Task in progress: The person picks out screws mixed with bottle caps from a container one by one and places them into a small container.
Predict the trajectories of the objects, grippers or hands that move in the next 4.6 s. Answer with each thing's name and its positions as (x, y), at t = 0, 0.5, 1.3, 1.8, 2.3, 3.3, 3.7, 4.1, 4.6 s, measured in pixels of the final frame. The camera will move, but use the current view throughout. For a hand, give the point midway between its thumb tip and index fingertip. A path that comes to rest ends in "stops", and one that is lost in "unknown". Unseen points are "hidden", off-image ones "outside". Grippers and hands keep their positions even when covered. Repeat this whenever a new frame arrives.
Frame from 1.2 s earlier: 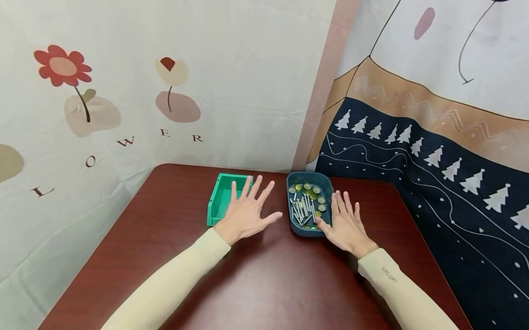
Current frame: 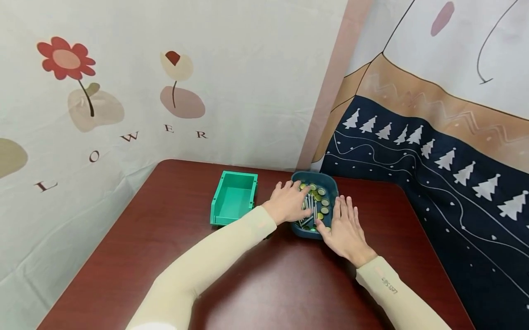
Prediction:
silver screw: hidden hidden hidden hidden hidden hidden (318, 188) (306, 182) (281, 178)
left hand: (304, 200) (310, 197) (308, 201) (311, 207) (310, 203) (311, 195) (310, 194) (300, 187) (276, 178)

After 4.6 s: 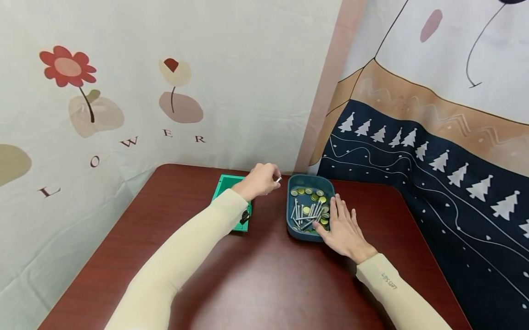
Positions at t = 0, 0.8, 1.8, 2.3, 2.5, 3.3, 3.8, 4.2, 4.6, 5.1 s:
silver screw: (278, 181) (246, 182) (243, 209) stops
left hand: (273, 181) (240, 183) (234, 197) (253, 183) (264, 184) (303, 200) stops

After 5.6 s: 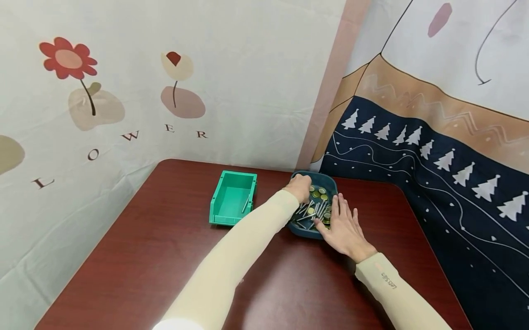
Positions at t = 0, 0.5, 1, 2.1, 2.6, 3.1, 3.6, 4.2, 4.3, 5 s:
silver screw: hidden hidden (295, 195) (260, 184) (243, 184) (239, 188) (240, 200) stops
left hand: (302, 197) (301, 196) (295, 191) (258, 181) (239, 181) (236, 187) (234, 196) (237, 194) (237, 193) (244, 182)

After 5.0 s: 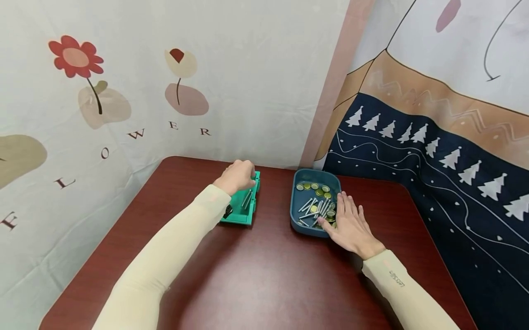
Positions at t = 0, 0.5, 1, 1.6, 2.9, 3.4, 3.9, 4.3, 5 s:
left hand: (247, 180) (261, 178) (285, 185) (308, 194) (314, 207) (305, 211) (305, 207) (304, 204) (309, 205)

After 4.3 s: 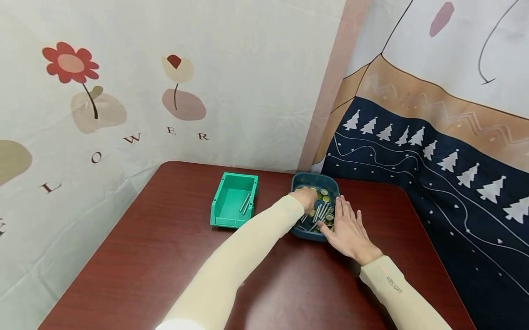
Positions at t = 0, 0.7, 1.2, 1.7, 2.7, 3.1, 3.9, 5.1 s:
silver screw: hidden hidden (302, 206) (287, 200) (254, 190) (248, 190) (242, 196) (243, 200)
left hand: (303, 208) (307, 208) (300, 203) (286, 197) (251, 188) (244, 188) (239, 192) (237, 188)

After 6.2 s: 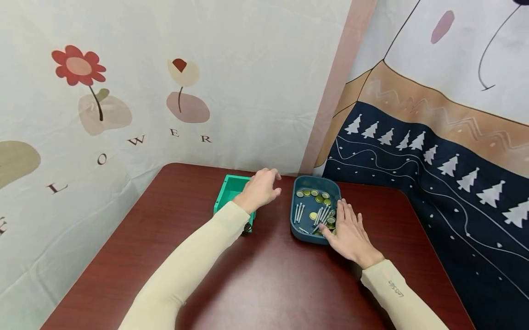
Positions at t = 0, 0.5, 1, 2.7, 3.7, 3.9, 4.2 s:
left hand: (274, 186) (301, 190) (316, 198) (309, 207) (305, 203) (304, 203) (308, 200)

